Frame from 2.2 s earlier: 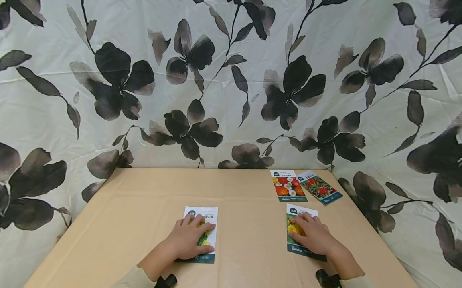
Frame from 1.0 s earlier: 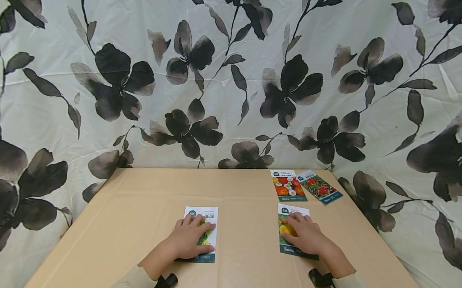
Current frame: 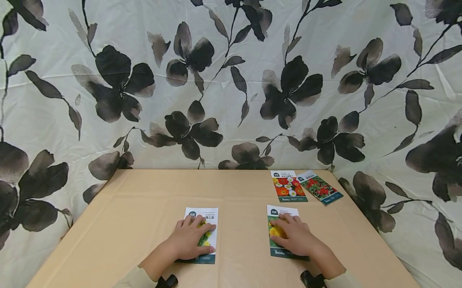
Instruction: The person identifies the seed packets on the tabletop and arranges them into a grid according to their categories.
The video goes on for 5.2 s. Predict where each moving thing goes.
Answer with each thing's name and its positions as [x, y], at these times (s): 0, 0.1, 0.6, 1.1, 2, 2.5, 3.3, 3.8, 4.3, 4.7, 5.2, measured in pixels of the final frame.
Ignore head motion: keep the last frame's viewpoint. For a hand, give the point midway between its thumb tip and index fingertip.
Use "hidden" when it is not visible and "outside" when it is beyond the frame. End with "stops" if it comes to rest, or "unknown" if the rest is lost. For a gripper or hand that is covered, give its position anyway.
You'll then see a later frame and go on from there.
yellow sunflower seed packet: [287, 231] [285, 231] [282, 231] [278, 231] [270, 232] [265, 232] [261, 233] [258, 234] [253, 234] stops
right hand: [269, 233] [268, 233] [264, 233] [260, 234] [252, 235] [248, 235] [243, 236] [240, 237] [236, 238] [235, 238] [233, 239]

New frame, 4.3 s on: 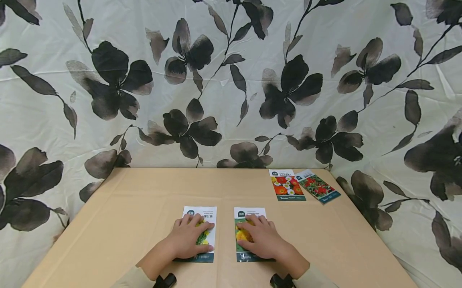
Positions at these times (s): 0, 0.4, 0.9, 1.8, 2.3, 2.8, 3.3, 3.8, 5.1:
right hand: [235, 237] [233, 237] [231, 238] [228, 238] stops

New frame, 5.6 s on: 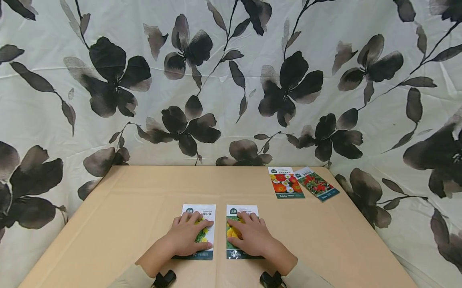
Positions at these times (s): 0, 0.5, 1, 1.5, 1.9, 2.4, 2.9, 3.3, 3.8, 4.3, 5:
red, white and yellow mixed flower seed packet: [286, 182] [286, 182] [286, 182] [286, 182] [286, 182] [286, 182] [286, 182] [286, 186] [286, 192] [286, 192] [283, 186]
left hand: [212, 236] [211, 237] [211, 237] [212, 238] [212, 239] [212, 239] [211, 240] [210, 242] [204, 247] [203, 248] [208, 239]
right hand: [224, 233] [226, 233] [227, 233] [234, 227] [252, 207] [267, 195] [276, 190] [279, 188] [279, 192] [277, 192] [272, 186]

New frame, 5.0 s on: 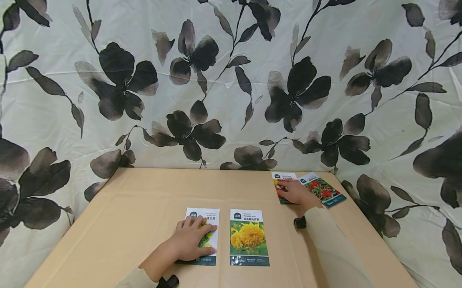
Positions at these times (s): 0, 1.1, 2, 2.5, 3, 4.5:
red, white and yellow mixed flower seed packet: [289, 188] [286, 193] [286, 199] [286, 195] [284, 196] [281, 197]
left hand: [215, 242] [211, 246] [206, 251] [209, 249] stops
right hand: [277, 188] [275, 194] [275, 198] [274, 196] [272, 196] [267, 197]

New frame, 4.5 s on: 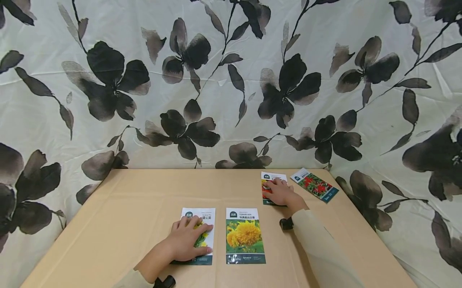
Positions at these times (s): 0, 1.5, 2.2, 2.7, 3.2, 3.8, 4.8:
red, white and yellow mixed flower seed packet: [276, 189] [265, 188] [260, 188] [256, 188] [254, 188] [252, 186] [251, 184]
right hand: [262, 189] [251, 189] [246, 189] [242, 189] [240, 188] [238, 186] [236, 185]

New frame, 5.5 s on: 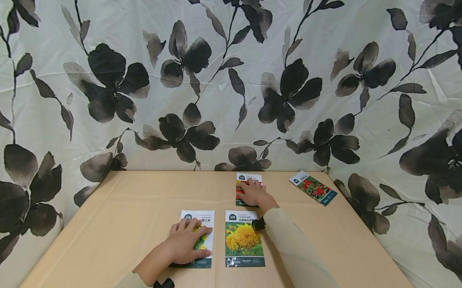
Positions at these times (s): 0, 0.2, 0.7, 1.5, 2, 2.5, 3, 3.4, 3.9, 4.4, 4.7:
red, white and yellow mixed flower seed packet: [250, 190] [250, 190] [247, 190] [241, 187] [237, 187] [234, 187] [231, 187] [228, 186] [225, 186] [223, 186] [221, 186]
right hand: [235, 191] [235, 191] [232, 191] [227, 188] [223, 189] [219, 188] [217, 189] [214, 188] [211, 188] [208, 188] [206, 188]

